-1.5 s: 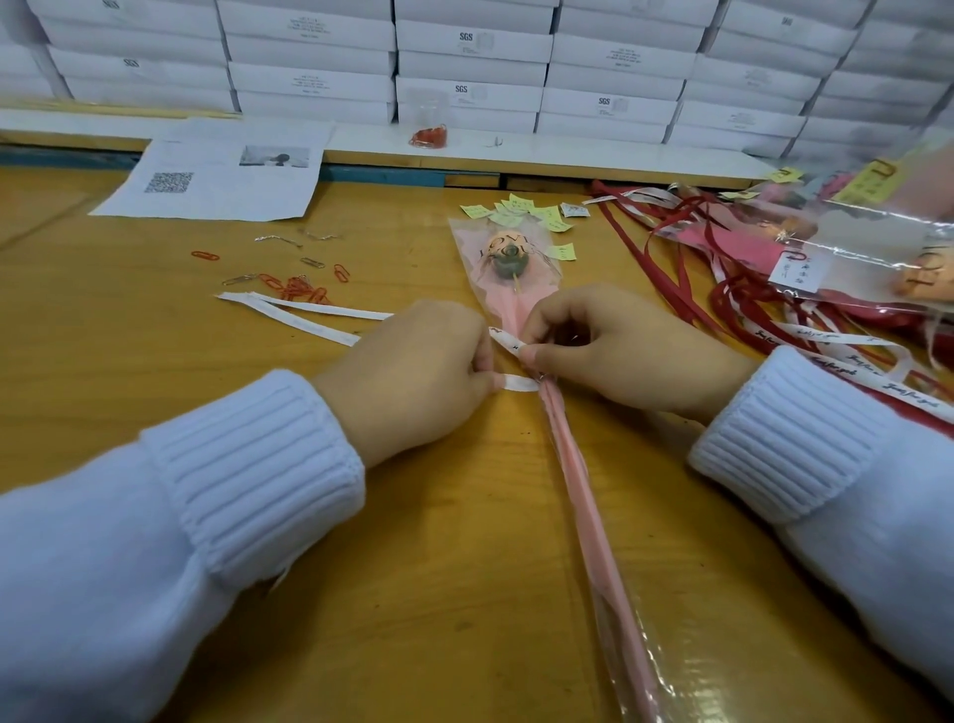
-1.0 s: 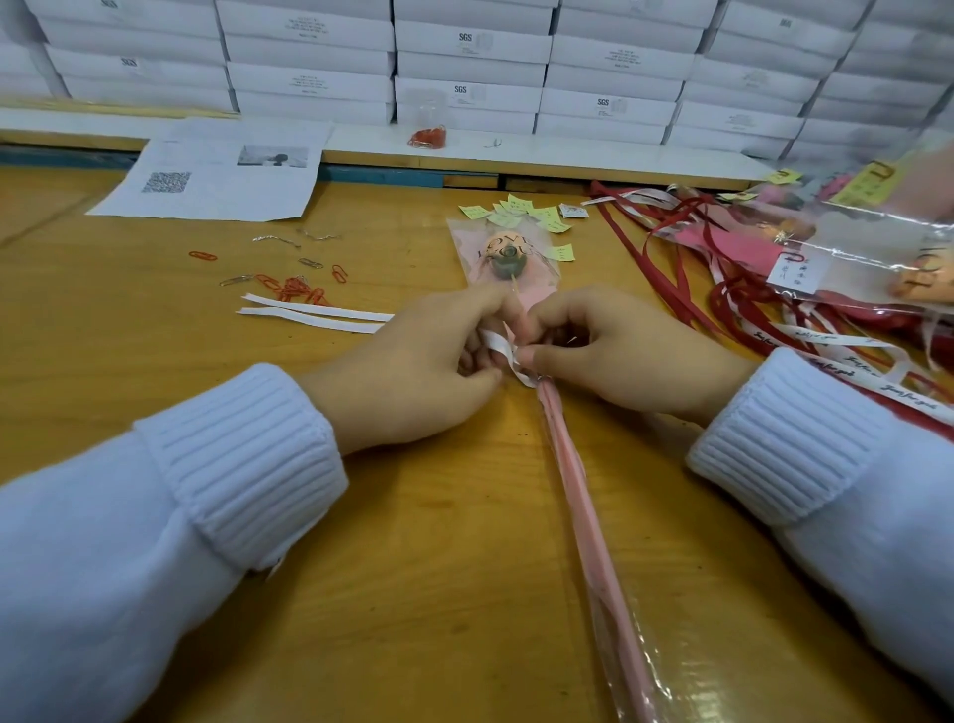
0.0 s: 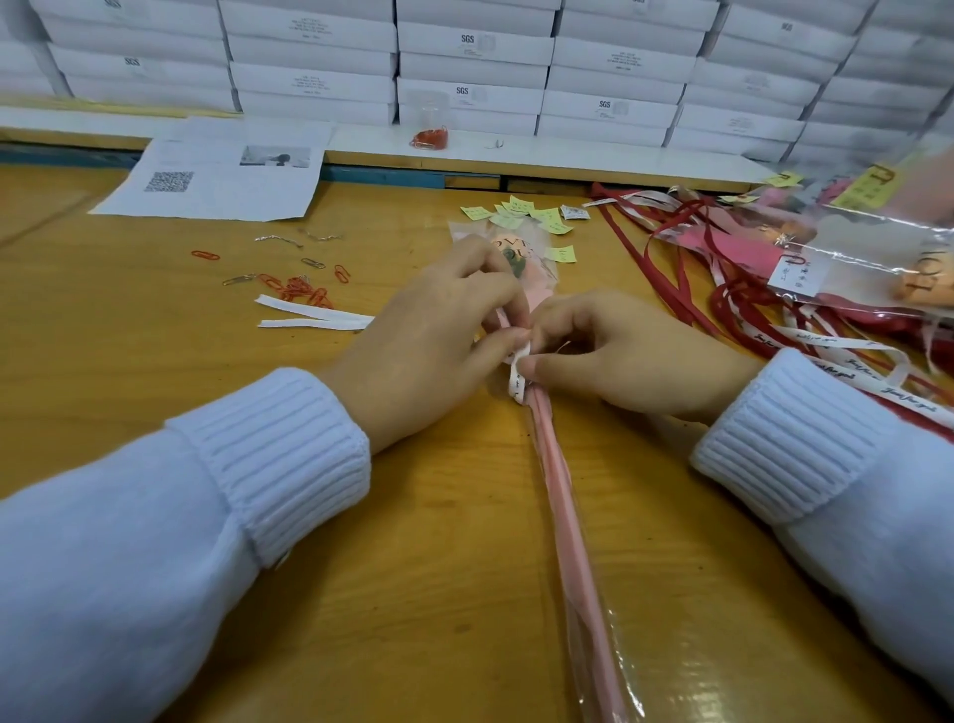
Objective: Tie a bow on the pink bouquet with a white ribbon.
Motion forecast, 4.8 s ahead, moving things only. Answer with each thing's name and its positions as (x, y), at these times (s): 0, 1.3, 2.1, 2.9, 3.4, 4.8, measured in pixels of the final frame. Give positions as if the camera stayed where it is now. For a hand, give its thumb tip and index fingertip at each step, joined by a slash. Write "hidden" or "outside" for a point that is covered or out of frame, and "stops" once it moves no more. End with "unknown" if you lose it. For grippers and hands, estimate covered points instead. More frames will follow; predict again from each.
pink wrapped rose bouquet: (534, 382) (532, 376) (520, 369) (518, 364) stops
white printed ribbon: (517, 373) (518, 354) (512, 352) (515, 340) (511, 338) (512, 352)
left hand: (527, 332)/(523, 326) (532, 335)/(520, 334) (527, 357)/(536, 352) (520, 332)/(511, 317) (504, 320)/(493, 306) (482, 330)/(489, 322)
right hand: (505, 360)/(516, 383) (513, 348)/(517, 357) (525, 360)/(518, 330) (505, 351)/(508, 333) (536, 333)/(588, 382) (543, 345)/(546, 359)

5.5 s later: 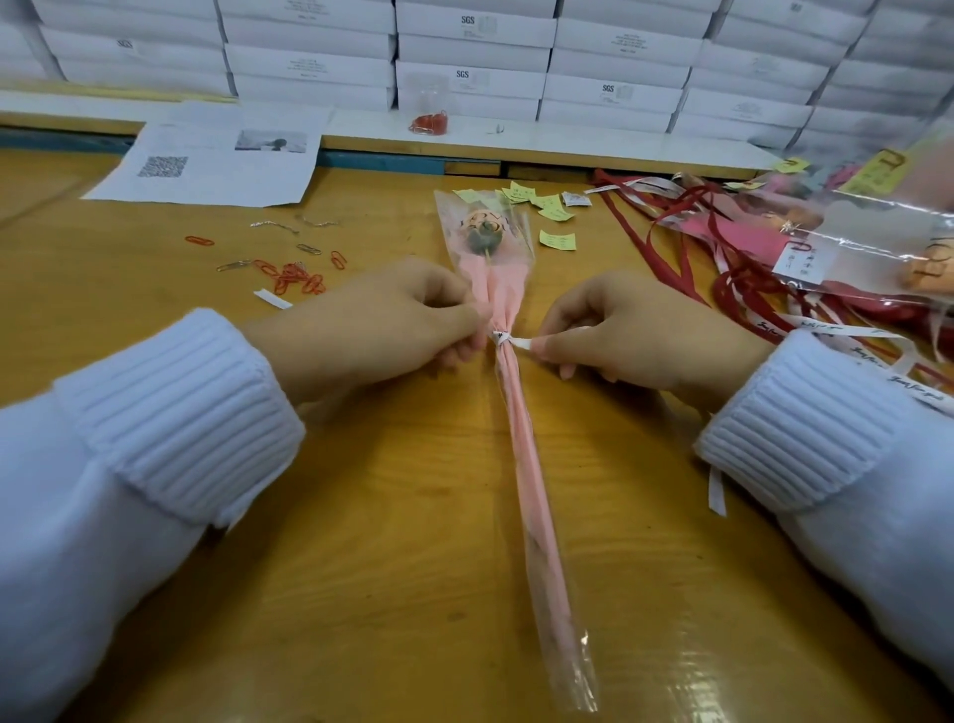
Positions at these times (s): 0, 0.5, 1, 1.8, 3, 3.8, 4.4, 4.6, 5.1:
pink wrapped rose bouquet: (504, 347) (502, 346) (500, 347) (496, 352) (486, 359) (499, 365) (513, 370) (505, 366) (499, 360)
white printed ribbon: (504, 338) (499, 337) (497, 338) (503, 345) (515, 336) (519, 342) (535, 351) (532, 344) (520, 336)
left hand: (493, 304)/(486, 351) (437, 297)/(447, 303) (460, 283)/(456, 347) (512, 294)/(524, 321) (508, 323)/(519, 350) (520, 348)/(511, 368) (534, 359)/(551, 324) (532, 348)/(569, 321) (521, 341)/(536, 334)
right hand: (522, 337)/(528, 358) (518, 339)/(524, 358) (516, 339)/(522, 358) (517, 341)/(525, 362) (511, 341)/(491, 328) (516, 299)/(514, 316) (523, 296)/(515, 292) (539, 298)/(523, 288) (514, 346)/(495, 319)

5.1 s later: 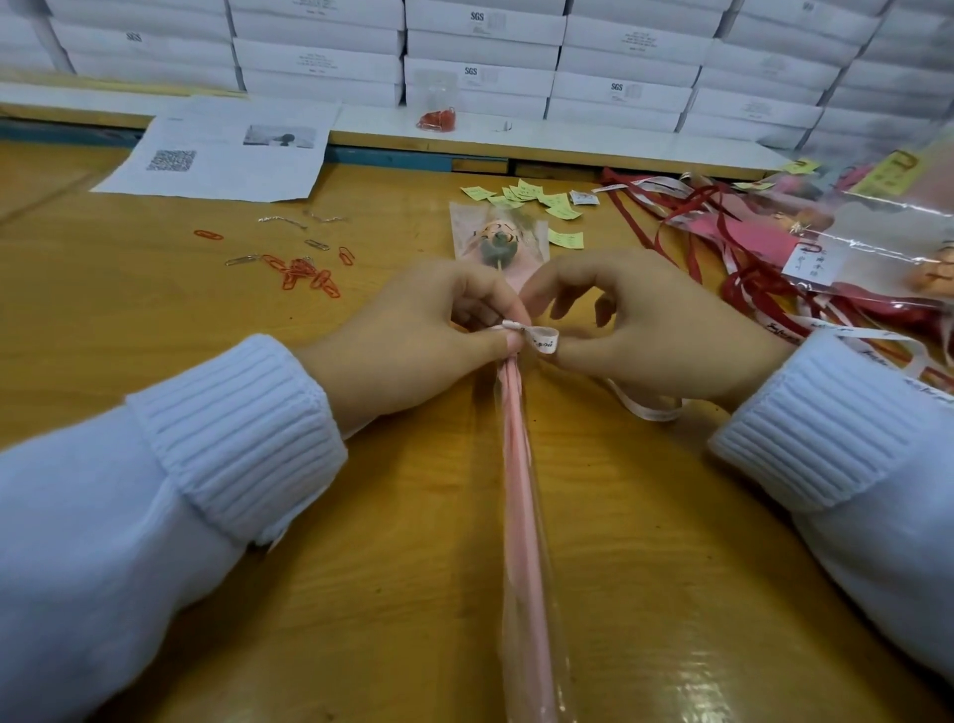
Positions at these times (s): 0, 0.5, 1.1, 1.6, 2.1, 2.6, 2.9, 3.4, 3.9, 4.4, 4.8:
white printed ribbon: (529, 334) (523, 321) (513, 340) (509, 330) (513, 336) (507, 337) (509, 343) (532, 342) (513, 344) (521, 349) (514, 343)
left hand: (530, 338)/(545, 331) (523, 322)/(534, 313) (517, 319)/(526, 318) (521, 314)/(531, 318) (527, 318)/(530, 314) (496, 318)/(528, 318) (529, 359)/(530, 353) (543, 339)/(527, 362) (525, 315)/(520, 346) (536, 321)/(523, 347) (507, 295)/(517, 326)
right hand: (523, 343)/(505, 316) (524, 351)/(528, 328) (517, 339)/(507, 340) (503, 342)/(519, 275) (502, 346)/(504, 345) (502, 349)/(510, 352) (500, 350)/(511, 351) (511, 365)/(510, 354) (508, 362)/(501, 316) (507, 362)/(506, 355) (508, 359)/(511, 358)

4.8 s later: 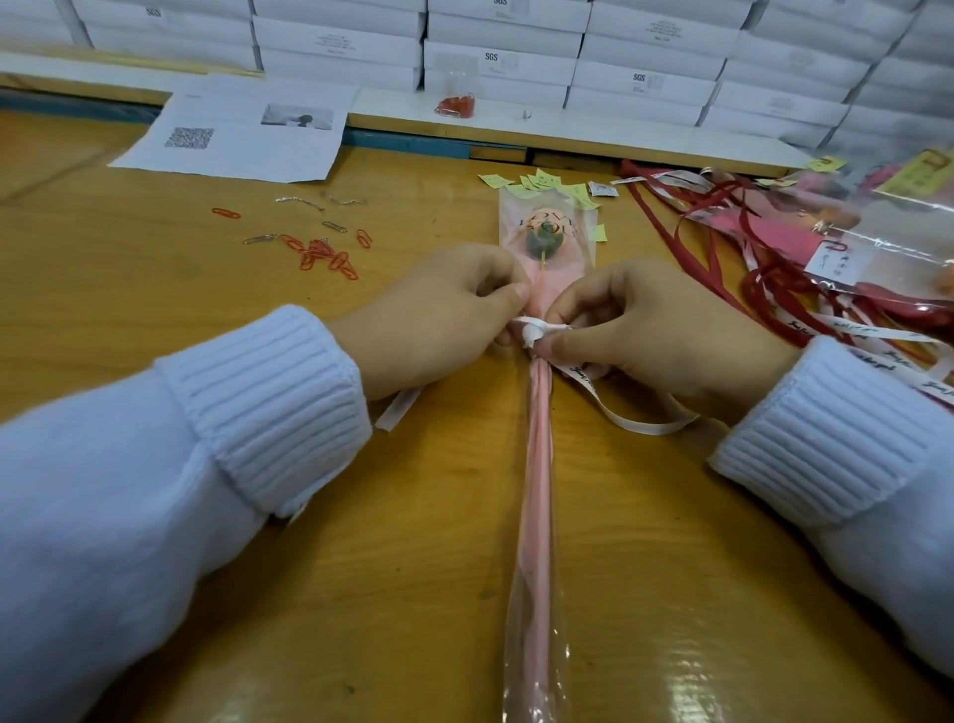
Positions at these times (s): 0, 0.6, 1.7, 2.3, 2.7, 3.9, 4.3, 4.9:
pink wrapped rose bouquet: (540, 358) (534, 359) (520, 332) (543, 348) (550, 344) stops
left hand: (528, 283)/(537, 315) (541, 323)/(547, 336) (476, 265)/(474, 285) (546, 318)/(552, 299) (525, 308)/(521, 281) (514, 294)/(511, 265) (488, 278)/(495, 256) (532, 321)/(550, 312)
right hand: (528, 347)/(530, 346) (529, 350)/(531, 336) (569, 326)/(568, 335) (539, 328)/(521, 315) (541, 344)/(527, 347) (558, 342)/(535, 337) (561, 345)/(536, 335) (558, 328)/(555, 300)

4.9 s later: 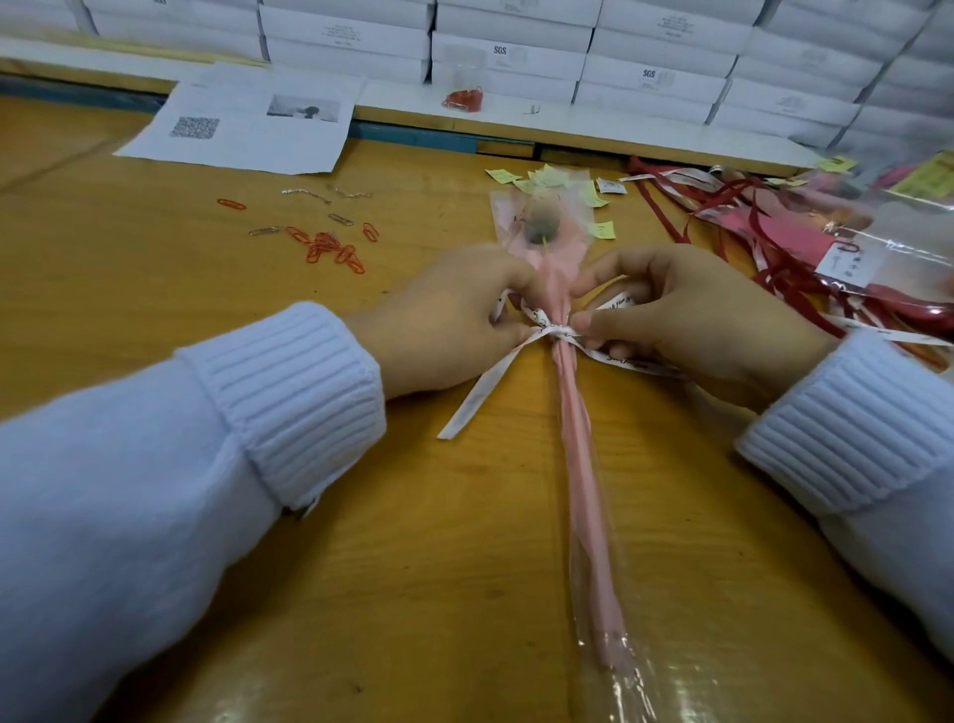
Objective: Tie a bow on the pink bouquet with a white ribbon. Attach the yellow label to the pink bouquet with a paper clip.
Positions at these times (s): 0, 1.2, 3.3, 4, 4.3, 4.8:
pink wrapped rose bouquet: (563, 343) (558, 340) (705, 604) (753, 564) (780, 655) (809, 660)
white printed ribbon: (558, 331) (557, 331) (734, 649) (791, 603) (717, 682) (737, 716)
left hand: (541, 318)/(559, 309) (547, 305)/(532, 326) (505, 276)/(473, 220) (470, 252)/(470, 217) (499, 282)/(504, 258) (515, 272)/(513, 305)
right hand: (568, 326)/(565, 297) (584, 317)/(587, 296) (587, 308)/(574, 341) (608, 352)/(587, 320) (653, 401)/(633, 381) (706, 436)/(696, 423)

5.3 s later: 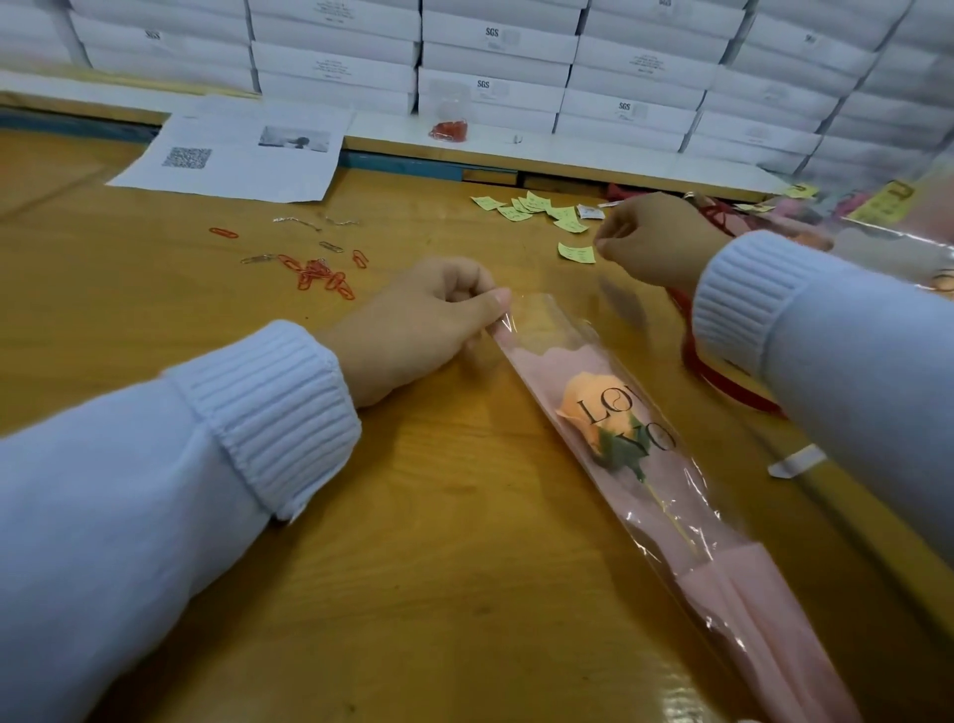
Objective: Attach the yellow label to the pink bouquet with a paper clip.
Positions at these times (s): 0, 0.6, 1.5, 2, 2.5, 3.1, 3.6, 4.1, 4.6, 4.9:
pink wrapped rose bouquet: (783, 656) (753, 627) (756, 633) (767, 639) (780, 645) (784, 647) (789, 655) (786, 657) (785, 658) (793, 667)
yellow handwritten label: (577, 253) (547, 261) (513, 253) (534, 291) (538, 306) (523, 309) (534, 304) (537, 313) (538, 323) (551, 329)
left hand: (512, 289)/(511, 323) (525, 303)/(511, 319) (517, 308)/(517, 306) (519, 299)/(526, 315) (518, 284)/(515, 319) (508, 246)/(521, 298) (527, 286)/(529, 295) (528, 296)/(531, 278) (530, 308)/(539, 284) (533, 308)/(535, 297)
right hand: (598, 238)/(587, 237) (557, 262)/(561, 263) (535, 252)/(515, 243) (547, 305)/(549, 292) (547, 303)/(538, 306) (530, 322)/(525, 323) (543, 311)/(526, 294) (546, 308)/(520, 282) (549, 306)/(524, 285) (553, 295)/(540, 284)

